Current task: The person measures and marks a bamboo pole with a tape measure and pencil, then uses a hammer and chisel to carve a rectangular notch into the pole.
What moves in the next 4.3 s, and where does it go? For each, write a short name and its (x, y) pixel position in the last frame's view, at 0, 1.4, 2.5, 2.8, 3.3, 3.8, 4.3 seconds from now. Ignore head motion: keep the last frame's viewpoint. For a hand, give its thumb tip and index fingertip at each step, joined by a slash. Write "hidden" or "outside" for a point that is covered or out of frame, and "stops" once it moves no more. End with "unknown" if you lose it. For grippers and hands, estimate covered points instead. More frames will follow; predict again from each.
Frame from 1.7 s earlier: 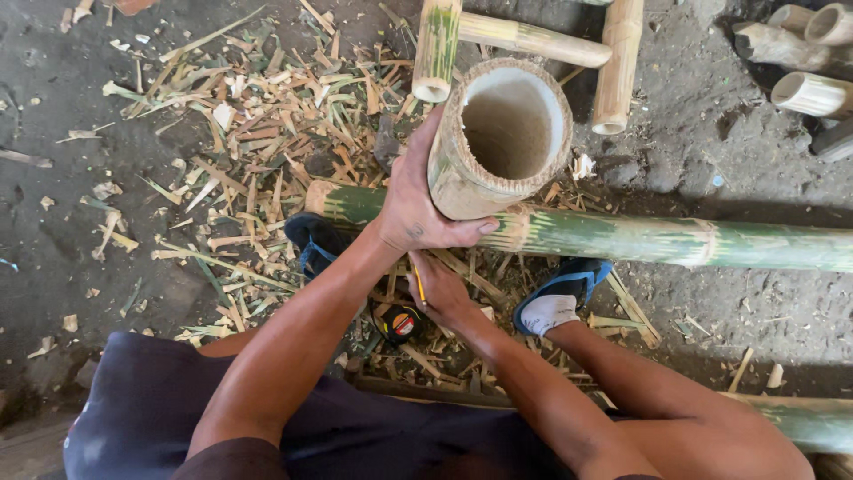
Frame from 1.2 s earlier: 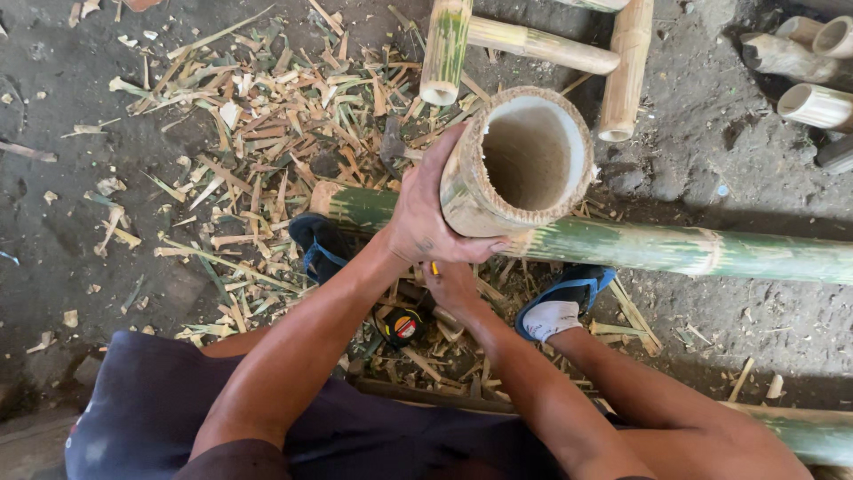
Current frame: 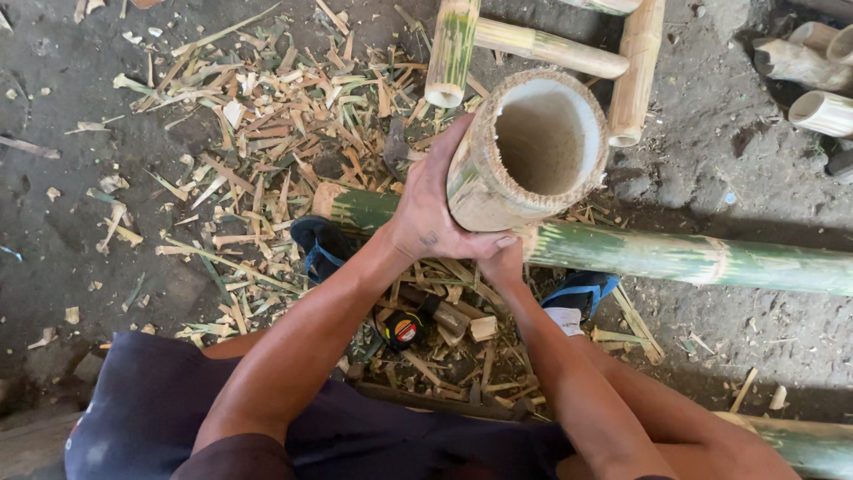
short pale bamboo tube: (520, 160) outside (462, 66) (381, 48) (374, 58) (359, 54) (359, 54)
yellow pencil: hidden hidden (451, 248) (436, 270) (469, 278) stops
wooden-handled chisel: (440, 311) (440, 311) (440, 311) (440, 311) (440, 311) (479, 296) (389, 176)
claw hammer: (403, 149) (403, 149) (403, 149) (403, 149) (403, 149) (403, 149) (446, 140)
left hand: (506, 239)/(470, 114) (514, 107)/(466, 19) (452, 202)/(419, 165) (397, 147)/(362, 142) (381, 138)/(361, 114) (463, 317)/(485, 266) (380, 149)/(389, 147)
right hand: (477, 240)/(477, 231) (447, 173)/(437, 172) (454, 259)/(457, 259) (446, 277)/(449, 277) (445, 332)/(444, 295) (490, 281)/(479, 285) (447, 181)/(448, 170)

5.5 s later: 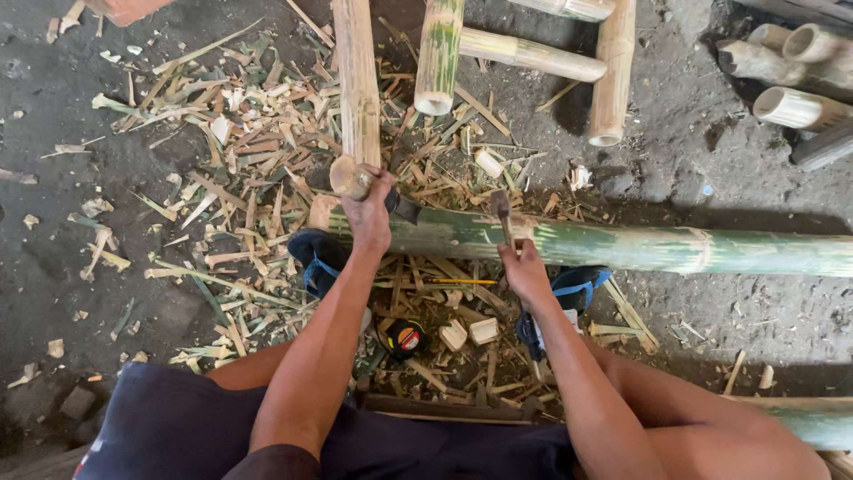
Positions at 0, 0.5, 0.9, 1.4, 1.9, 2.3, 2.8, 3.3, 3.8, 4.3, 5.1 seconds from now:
wooden-handled chisel: (373, 191) (377, 195) (386, 194) (376, 206) (374, 204) (373, 202) (371, 201) (370, 195) hidden hidden (419, 160)
claw hammer: (514, 256) (513, 259) (501, 248) (422, 206) (345, 204) (234, 102) (411, 205) (360, 215) (294, 167) (218, 67) (501, 279)
left hand: (383, 179)/(377, 173) (388, 183)/(379, 179) (409, 186)/(402, 181) (390, 193)/(367, 183) (392, 198)/(382, 187) (396, 199)/(388, 187) (387, 187)/(382, 182) (398, 189)/(390, 187) (385, 187)/(384, 185) (392, 199)/(375, 183) (435, 138)/(429, 132)
right hand: (503, 245)/(512, 246) (501, 253)/(507, 253) (489, 242)/(496, 234) (414, 211)/(432, 201) (367, 211)/(380, 209) (281, 161)/(318, 145) (416, 222)/(431, 211) (365, 206)/(367, 188) (315, 200)/(330, 162) (277, 132)/(302, 107) (485, 279)/(497, 284)

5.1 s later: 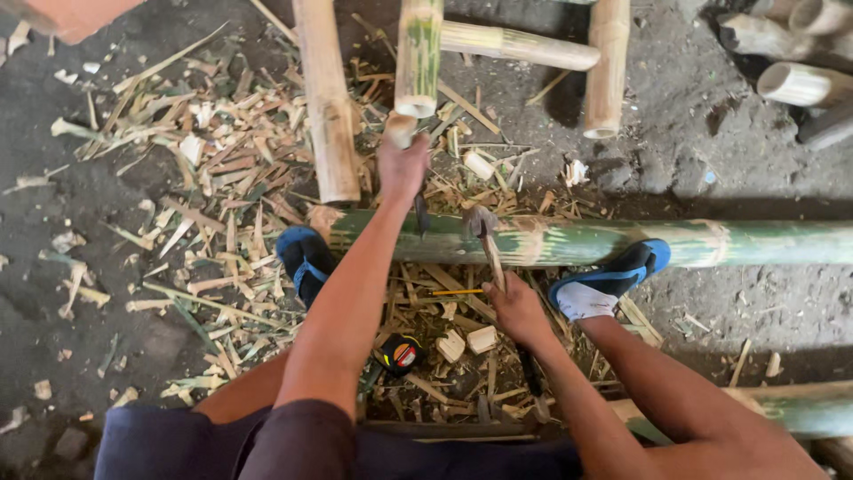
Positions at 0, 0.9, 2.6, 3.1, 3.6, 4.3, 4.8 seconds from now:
wooden-handled chisel: (409, 163) (507, 183) (537, 219) (537, 219) (529, 219) (531, 226) (491, 284)
claw hammer: (501, 283) (565, 299) (823, 294) (818, 287) (769, 277) (711, 289) (549, 286)
left hand: (425, 139)/(418, 132) (536, 195)/(520, 152) (534, 242)/(544, 214) (532, 241)/(538, 215) (520, 243)/(526, 216) (523, 250)/(531, 220) (489, 304)/(500, 284)
right hand: (485, 283)/(497, 286) (547, 295)/(550, 305) (764, 285)/(759, 271) (765, 293)/(760, 281) (776, 292)/(752, 280) (622, 285)/(628, 276) (541, 288)/(543, 283)

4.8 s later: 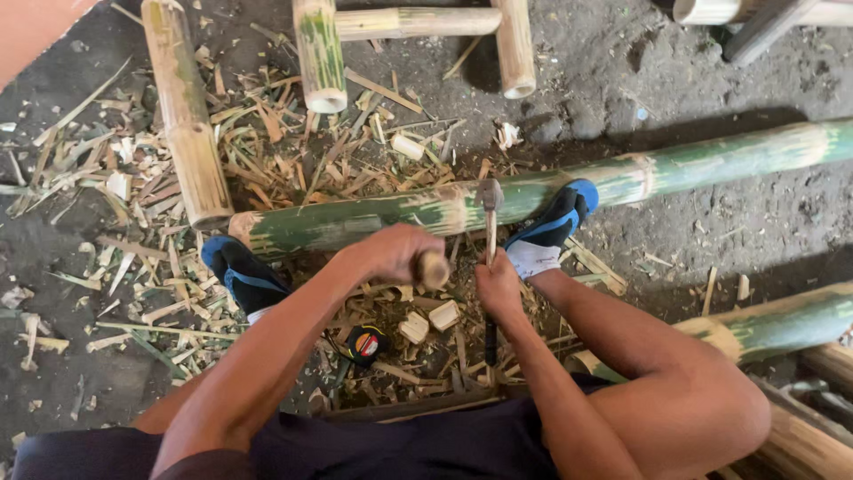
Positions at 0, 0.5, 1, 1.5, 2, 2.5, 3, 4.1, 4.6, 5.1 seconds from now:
wooden-handled chisel: (426, 268) (289, 172) (281, 195) (297, 202) (284, 221) (288, 213) (289, 215) (298, 195) (315, 170) (388, 140)
claw hammer: (490, 260) (465, 253) (456, 259) (430, 227) (306, 214) (287, 207) (290, 206) (418, 211) (443, 243) (462, 256)
left hand: (427, 288)/(436, 267) (293, 154)/(277, 142) (290, 177)/(276, 171) (317, 194)/(313, 188) (310, 200)/(305, 192) (312, 191)/(299, 178) (315, 194)/(302, 183) (306, 182)/(301, 181) (322, 147)/(322, 146) (414, 145)/(393, 112)
right hand: (482, 263)/(485, 259) (456, 264)/(456, 261) (447, 266)/(447, 262) (421, 236)/(423, 236) (316, 220)/(311, 209) (291, 206)/(298, 198) (295, 209)/(291, 188) (414, 221)/(416, 207) (436, 252)/(440, 243) (452, 268)/(454, 267)

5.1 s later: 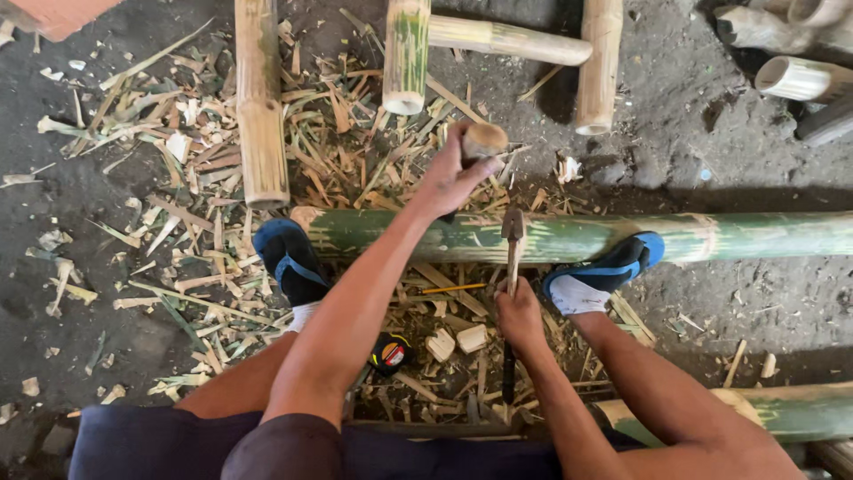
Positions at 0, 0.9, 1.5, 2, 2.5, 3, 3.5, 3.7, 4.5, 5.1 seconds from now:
wooden-handled chisel: (472, 157) (483, 189) (510, 195) (511, 200) (499, 201) (492, 210) (430, 167) (440, 148) (333, 218) (347, 222)
claw hammer: (512, 283) (614, 258) (725, 238) (772, 243) (716, 237) (560, 260) (536, 283) (524, 279) (498, 282) (486, 277)
left hand: (500, 169)/(481, 129) (498, 209)/(493, 177) (519, 224)/(513, 182) (516, 225)/(513, 186) (505, 225)/(504, 183) (491, 233)/(490, 184) (468, 180)/(460, 146) (467, 153)/(447, 112) (344, 203)/(321, 199) (357, 206)/(331, 203)
right hand: (500, 293)/(501, 292) (596, 268)/(606, 246) (649, 253)/(655, 242) (696, 249)/(689, 235) (673, 251)/(679, 237) (545, 273)/(555, 264) (530, 288)/(534, 278) (515, 286)/(519, 278) (490, 287)/(490, 282) (475, 279)/(476, 273)

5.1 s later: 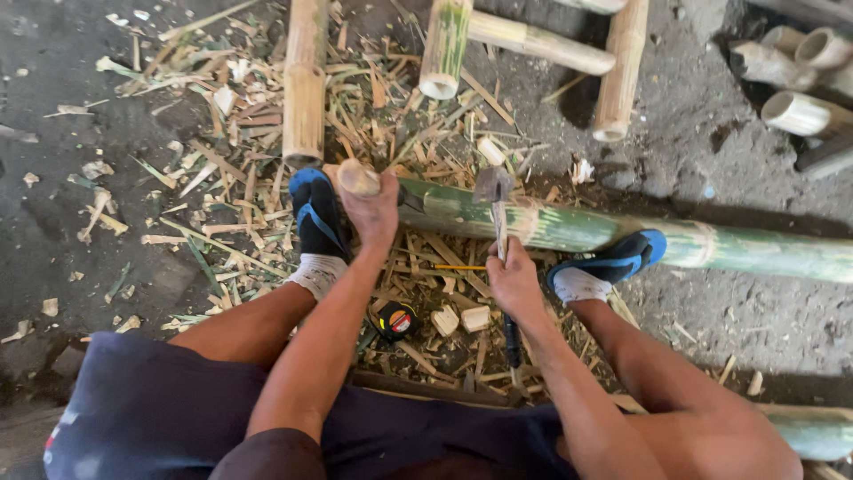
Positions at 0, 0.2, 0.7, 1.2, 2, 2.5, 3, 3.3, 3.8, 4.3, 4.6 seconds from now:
wooden-handled chisel: (376, 187) (374, 183) (379, 182) (374, 183) (377, 185) (390, 182) (400, 155) (396, 165) (397, 155) (386, 176) (418, 119)
claw hammer: (503, 253) (489, 185) (395, 159) (381, 175) (307, 46) (459, 218) (506, 237) (509, 254) (506, 254) (506, 261) (503, 263)
left hand: (388, 172)/(364, 166) (397, 173)/(379, 172) (402, 174)/(383, 165) (397, 179)/(389, 174) (399, 178)/(398, 174) (409, 175)/(403, 172) (410, 143)/(412, 155) (409, 154)/(400, 146) (410, 148)/(408, 147) (402, 150)/(377, 143) (439, 126)/(421, 110)
right hand: (492, 254)/(493, 249) (480, 200)/(483, 184) (412, 173)/(415, 148) (402, 192)/(398, 170) (353, 149)/(360, 110) (464, 241)/(471, 223) (501, 249)/(504, 242) (501, 261)/(502, 255) (497, 261)/(496, 255) (498, 264)/(497, 260) (495, 268)/(494, 266)

